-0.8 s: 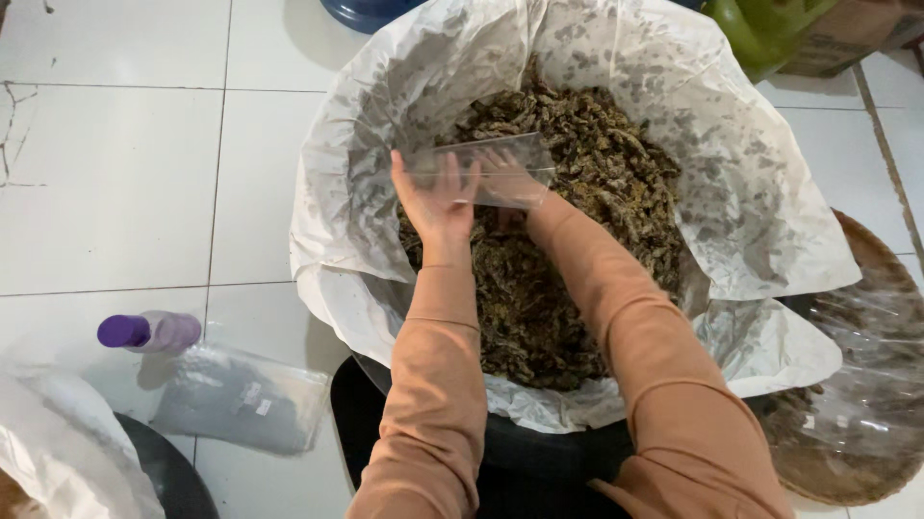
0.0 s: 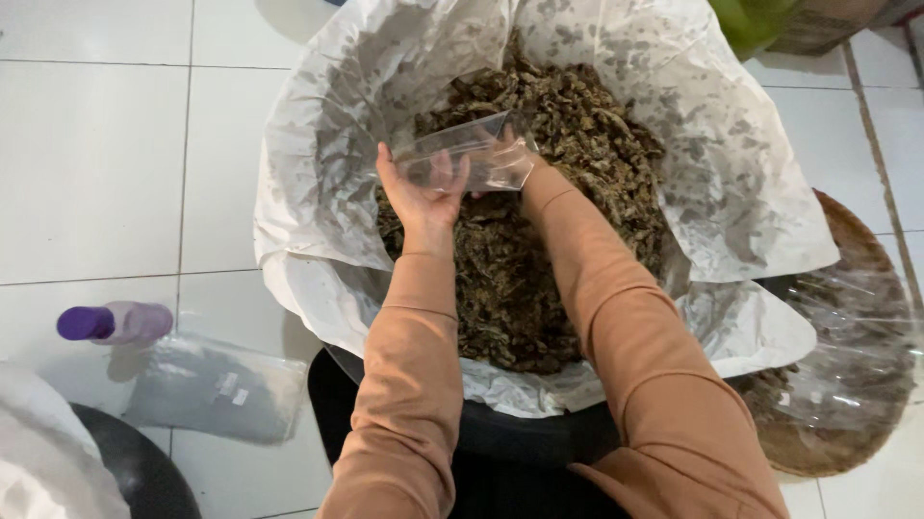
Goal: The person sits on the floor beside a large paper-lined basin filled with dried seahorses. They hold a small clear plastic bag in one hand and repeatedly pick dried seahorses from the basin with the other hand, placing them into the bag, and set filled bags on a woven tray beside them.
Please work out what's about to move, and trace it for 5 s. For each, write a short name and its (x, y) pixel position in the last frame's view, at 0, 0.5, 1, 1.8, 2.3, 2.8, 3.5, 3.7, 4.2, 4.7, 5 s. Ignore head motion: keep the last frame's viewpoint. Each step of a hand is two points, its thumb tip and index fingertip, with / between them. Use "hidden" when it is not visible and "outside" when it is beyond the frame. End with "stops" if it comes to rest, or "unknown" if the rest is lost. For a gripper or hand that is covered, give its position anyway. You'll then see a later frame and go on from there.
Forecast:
clear plastic bag: (465, 156) (466, 152) (451, 135) (456, 141) (455, 136) (455, 150) (443, 140) (438, 139) (409, 132) (478, 150) (538, 170)
handful of dried seahorses: hidden hidden (622, 75) (500, 110) (488, 136) (465, 141) (445, 133) (435, 136) (409, 129) (476, 143) (533, 167)
left hand: (383, 150)/(406, 143) (384, 148)/(402, 154) (372, 159)/(401, 156) (384, 155)/(411, 129) (378, 153)/(411, 125) (368, 147)/(413, 111) (397, 116)/(420, 99) (376, 122)/(398, 106) (354, 120)/(373, 98) (416, 127)/(447, 108) (517, 156)/(547, 150)
right hand: (470, 174)/(463, 142) (455, 172)/(448, 147) (594, 100)/(606, 64) (527, 124)/(529, 79) (542, 143)/(532, 118) (500, 136)/(509, 116) (482, 173)/(469, 167) (503, 146)/(481, 144) (450, 177)/(439, 162) (520, 163)/(522, 146) (553, 221)/(563, 153)

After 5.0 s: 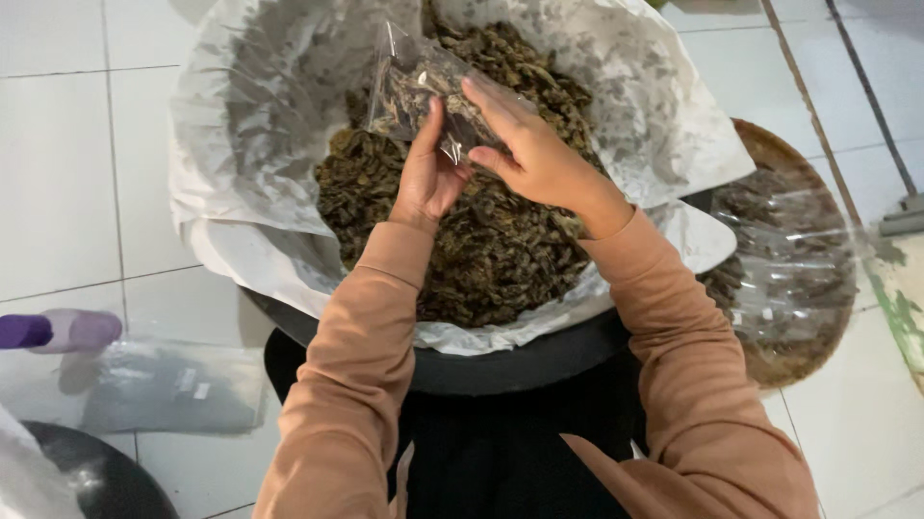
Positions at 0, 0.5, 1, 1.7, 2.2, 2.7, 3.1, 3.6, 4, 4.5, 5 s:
clear plastic bag: (440, 101) (878, 202) (794, 243) (785, 252) stops
clear plastic bag: (176, 386) (176, 386) (176, 386) (163, 381) (381, 83) (416, 89) (471, 86) (447, 173) (342, 108) (378, 110) (382, 91)
handful of dried seahorses: (445, 107) (876, 205) (792, 245) hidden hidden hidden hidden hidden hidden hidden hidden
left hand: (432, 101)/(462, 94) (228, 328)/(186, 321) (266, 399)/(254, 402) (222, 376)/(213, 387) (395, 84)/(381, 117) (463, 128)/(444, 119) (513, 149)/(522, 145) (418, 110)/(383, 84) (265, 99)/(244, 99) (276, 111)/(303, 97) (301, 111)/(336, 104)
right hand: (468, 153)/(463, 83) (835, 253)/(884, 203) (735, 250)/(726, 238) (771, 158)/(766, 152) (471, 177)/(453, 159) (491, 148)/(485, 108) (517, 120)/(516, 70) (421, 171)/(411, 105) (404, 182)/(405, 146) (415, 258)/(379, 214) (505, 79)/(500, 49)

